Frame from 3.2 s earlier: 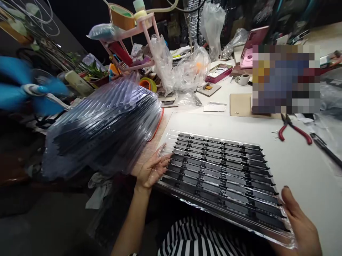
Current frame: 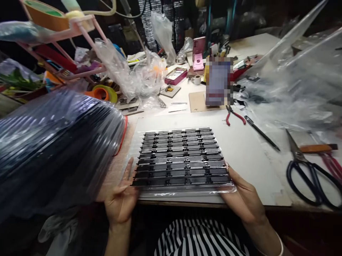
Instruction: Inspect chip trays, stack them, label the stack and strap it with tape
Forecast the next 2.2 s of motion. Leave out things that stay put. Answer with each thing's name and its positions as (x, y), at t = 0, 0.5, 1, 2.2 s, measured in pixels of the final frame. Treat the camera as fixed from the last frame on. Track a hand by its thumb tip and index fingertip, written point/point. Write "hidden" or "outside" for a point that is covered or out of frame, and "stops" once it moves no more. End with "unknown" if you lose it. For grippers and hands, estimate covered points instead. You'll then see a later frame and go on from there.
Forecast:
left hand: (126, 193)/(131, 160) (121, 177)/(130, 159) (128, 183)/(128, 159) (130, 180)/(130, 159)

